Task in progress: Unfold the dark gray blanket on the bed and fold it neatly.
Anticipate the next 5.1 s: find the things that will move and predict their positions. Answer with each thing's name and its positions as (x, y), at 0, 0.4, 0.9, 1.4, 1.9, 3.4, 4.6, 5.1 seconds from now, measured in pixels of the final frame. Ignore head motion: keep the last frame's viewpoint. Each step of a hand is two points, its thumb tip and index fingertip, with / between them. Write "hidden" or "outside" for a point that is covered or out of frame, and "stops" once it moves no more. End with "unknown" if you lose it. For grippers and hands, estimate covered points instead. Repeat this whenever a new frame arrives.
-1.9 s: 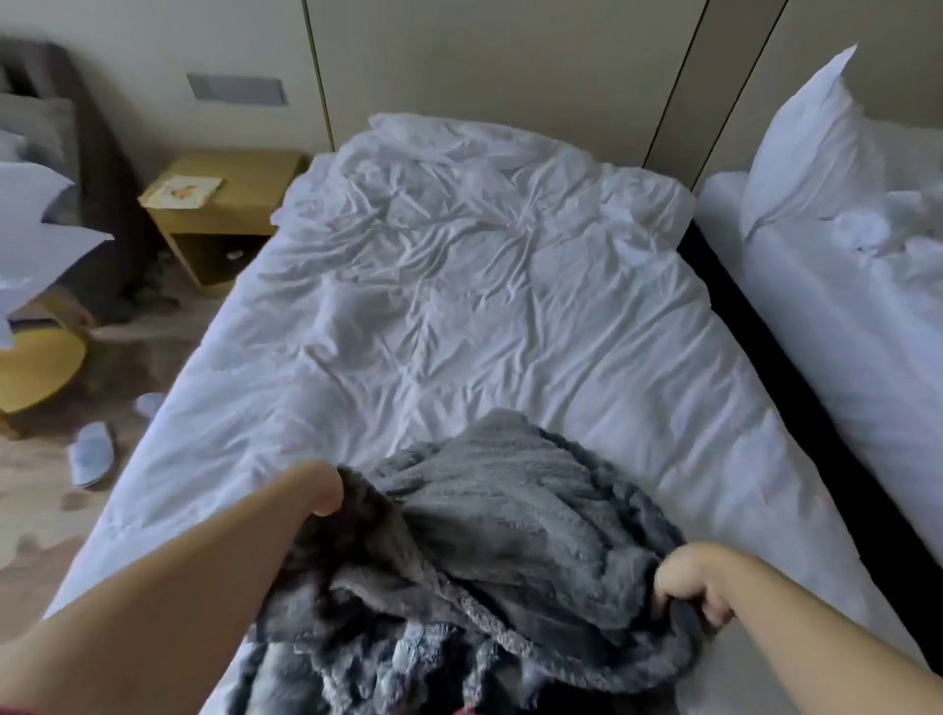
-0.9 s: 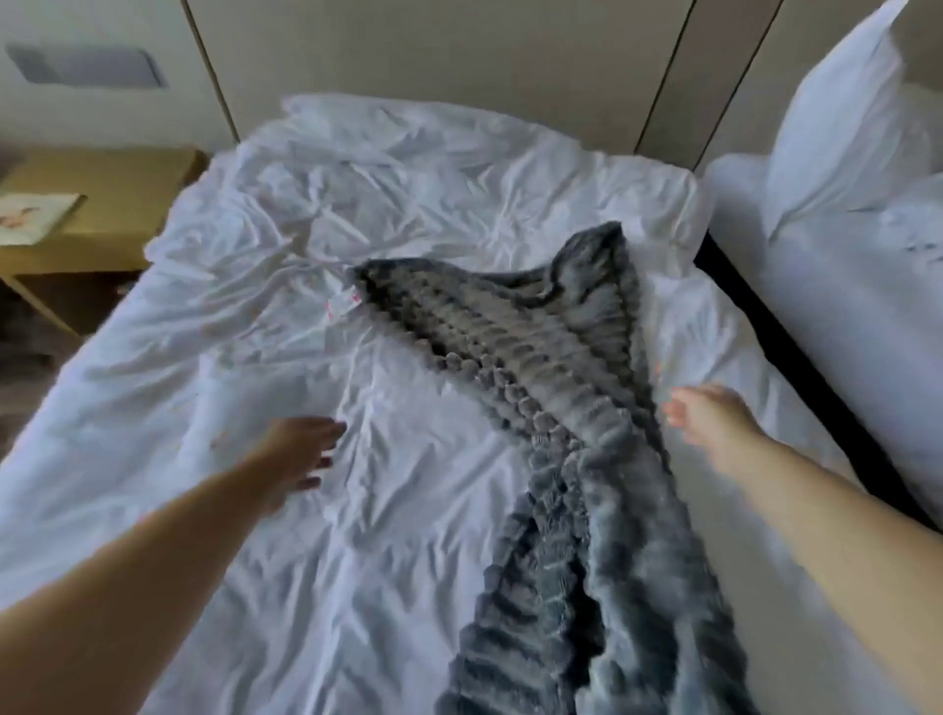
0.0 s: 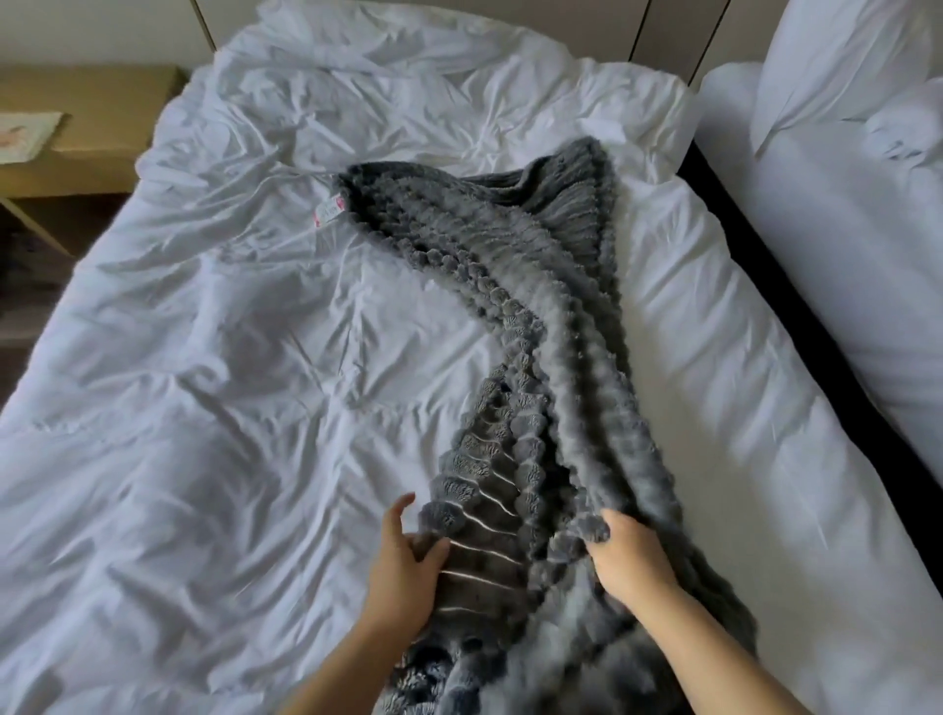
dark gray ribbed fleece blanket: (553, 435) (528, 443) (532, 485) (490, 453) (459, 488) (476, 484) outside hidden
left hand: (447, 537)/(421, 496) (431, 536)/(463, 576) (440, 594)/(429, 625) (271, 309)/(249, 348) (294, 627)/(235, 640) (311, 693)/(301, 703) unknown
right hand: (592, 535)/(583, 523) (566, 517)/(543, 472) (627, 648)/(628, 627) (691, 247)/(673, 272) (650, 682)/(679, 679) (677, 647)/(689, 640) outside unknown

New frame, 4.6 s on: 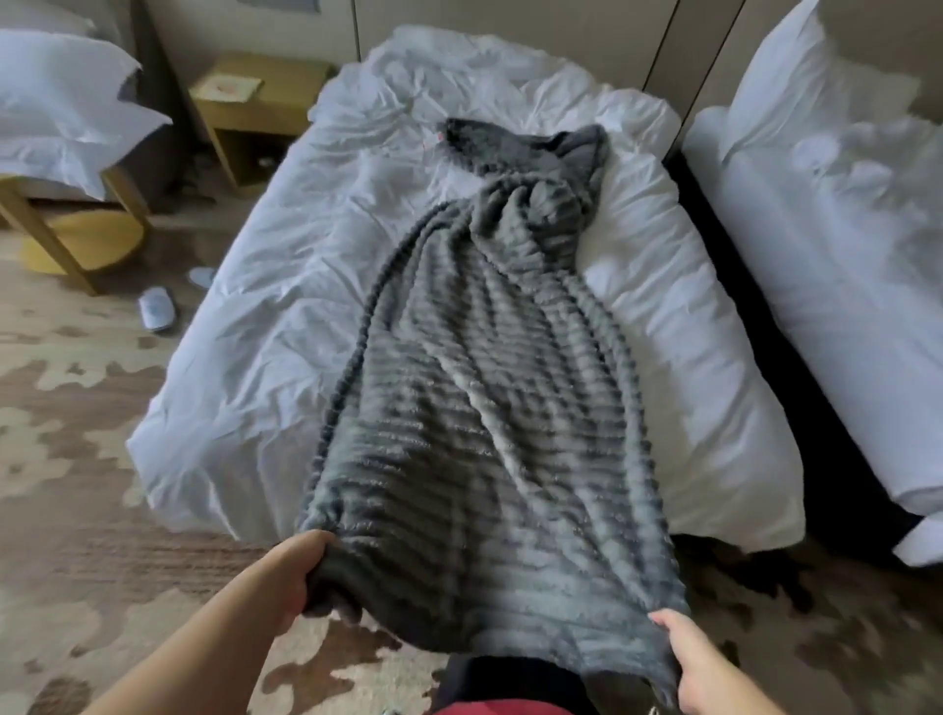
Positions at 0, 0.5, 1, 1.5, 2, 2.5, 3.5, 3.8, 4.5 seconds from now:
dark gray ribbed fleece blanket: (486, 398) outside (642, 187) (577, 490) (585, 571) (544, 608) (539, 301) (539, 301) (527, 326)
right hand: (645, 633)/(629, 631) outside outside (879, 654)/(863, 662) outside outside (703, 357)/(699, 357) (660, 451)/(656, 447) (688, 429)/(680, 425)

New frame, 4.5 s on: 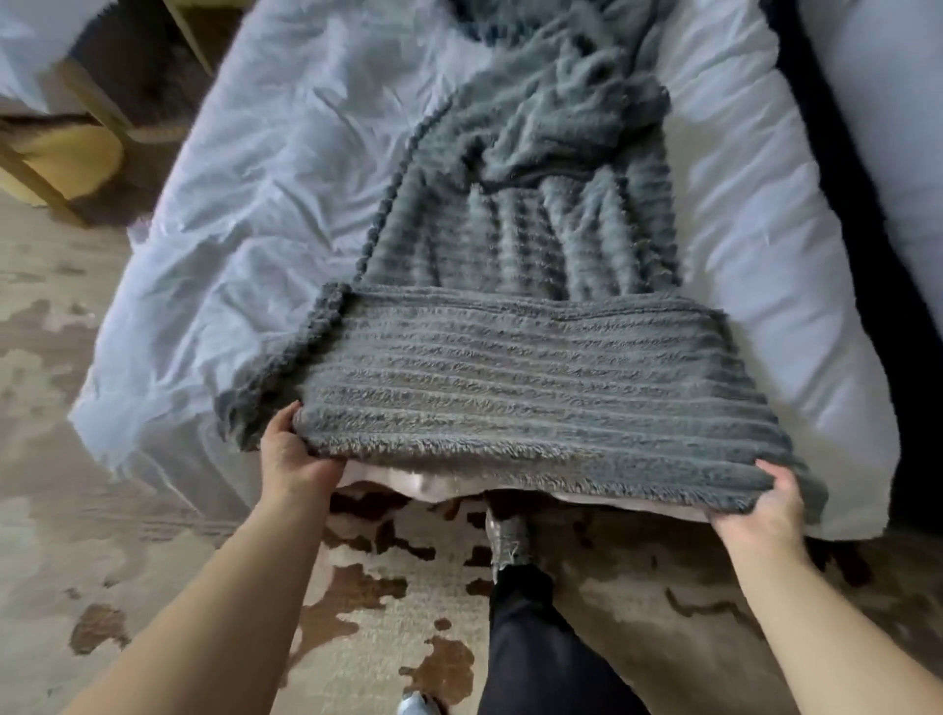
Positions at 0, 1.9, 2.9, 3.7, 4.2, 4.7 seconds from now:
dark gray ribbed fleece blanket: (516, 288) hidden (507, 445) (537, 203) (524, 229) outside

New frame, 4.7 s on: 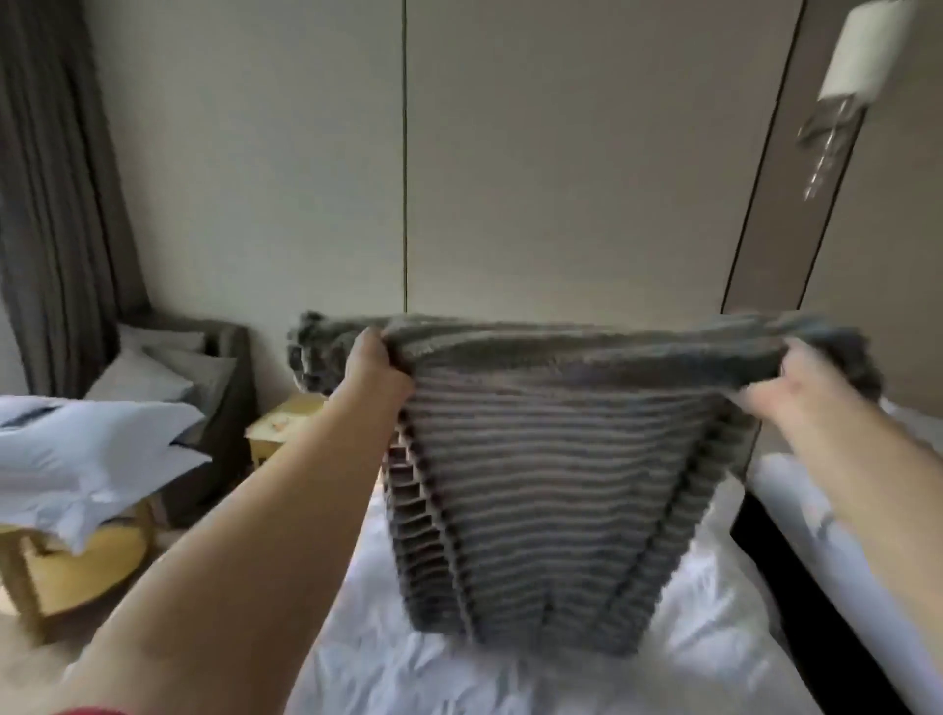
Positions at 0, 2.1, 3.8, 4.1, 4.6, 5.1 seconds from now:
dark gray ribbed fleece blanket: (560, 450) outside outside outside outside outside

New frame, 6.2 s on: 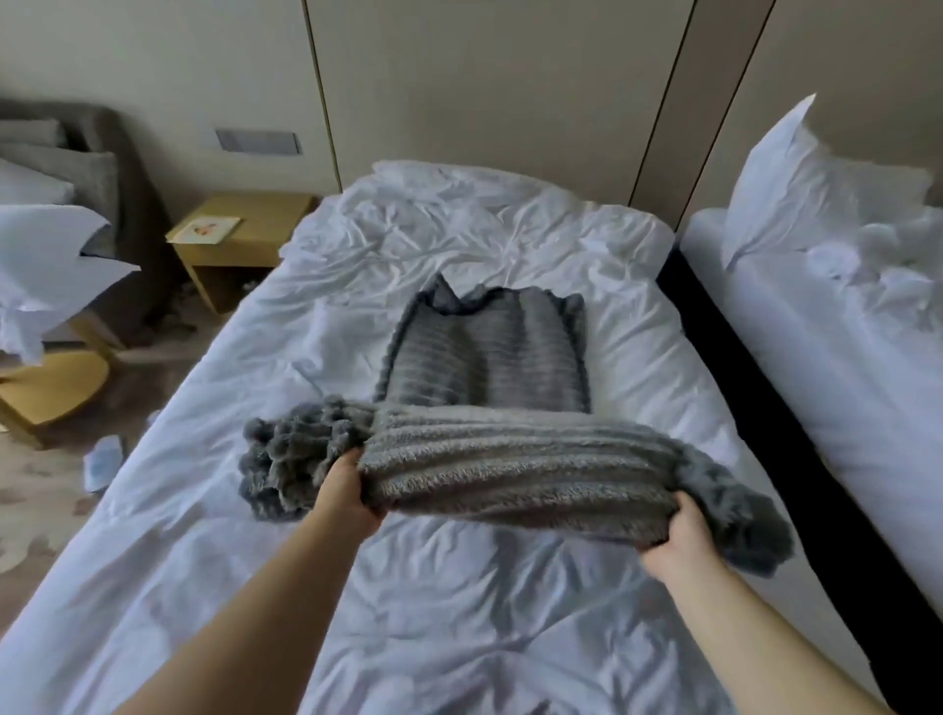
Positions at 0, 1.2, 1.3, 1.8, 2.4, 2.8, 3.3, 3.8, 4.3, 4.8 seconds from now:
dark gray ribbed fleece blanket: (501, 435) outside outside outside (468, 529) (466, 524) (472, 527) (483, 496) (482, 490) (469, 457)
left hand: (372, 441)/(389, 445) outside outside outside (403, 598)/(383, 566) (379, 575)/(379, 563) (435, 532)/(430, 524) (424, 421)/(393, 400) (421, 400)/(398, 390) (406, 396)/(408, 387)
right hand: (663, 486)/(634, 476) outside outside outside (550, 586)/(580, 581) (549, 600)/(573, 585) (552, 542)/(560, 538) (563, 429)/(576, 437) (571, 403)/(576, 407) (583, 376)/(567, 363)

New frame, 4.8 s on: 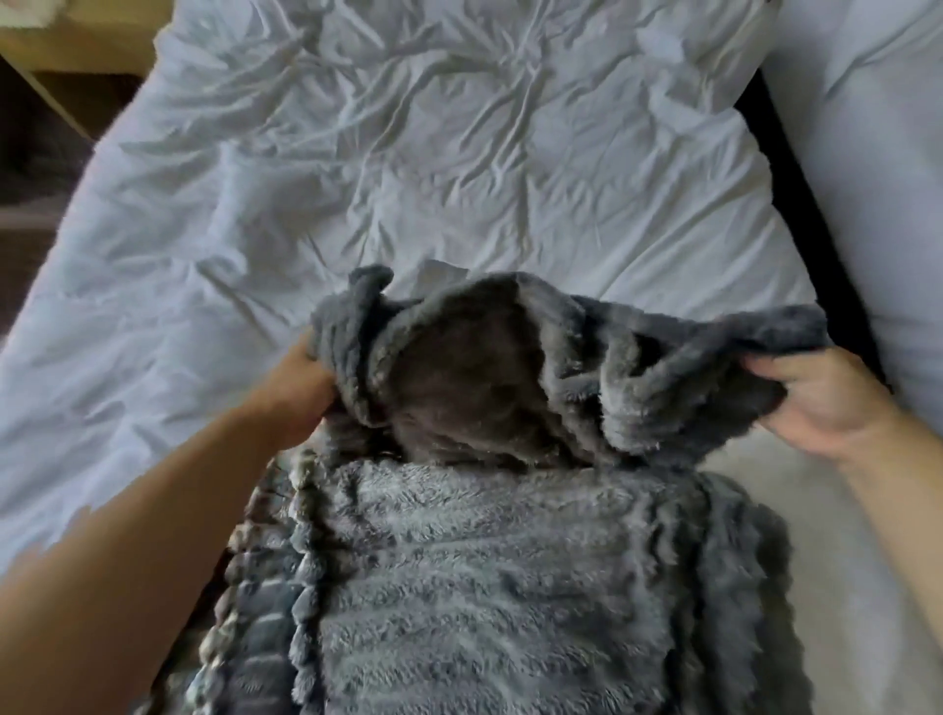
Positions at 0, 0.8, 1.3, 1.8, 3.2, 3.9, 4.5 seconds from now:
dark gray ribbed fleece blanket: (501, 509) (472, 648) (462, 643) (442, 643) (481, 686) (444, 694) (432, 679)
left hand: (379, 369)/(382, 354) (293, 633)/(291, 616) (324, 538)/(311, 588) (223, 565)/(218, 568) (220, 541)/(236, 550) (181, 677)/(137, 710) outside/(478, 657)
right hand: (724, 358)/(699, 336) (524, 569)/(528, 562) (599, 642)/(597, 644) (482, 538)/(505, 515) (532, 553)/(561, 560) (539, 530)/(560, 528) (721, 700)/(731, 706)

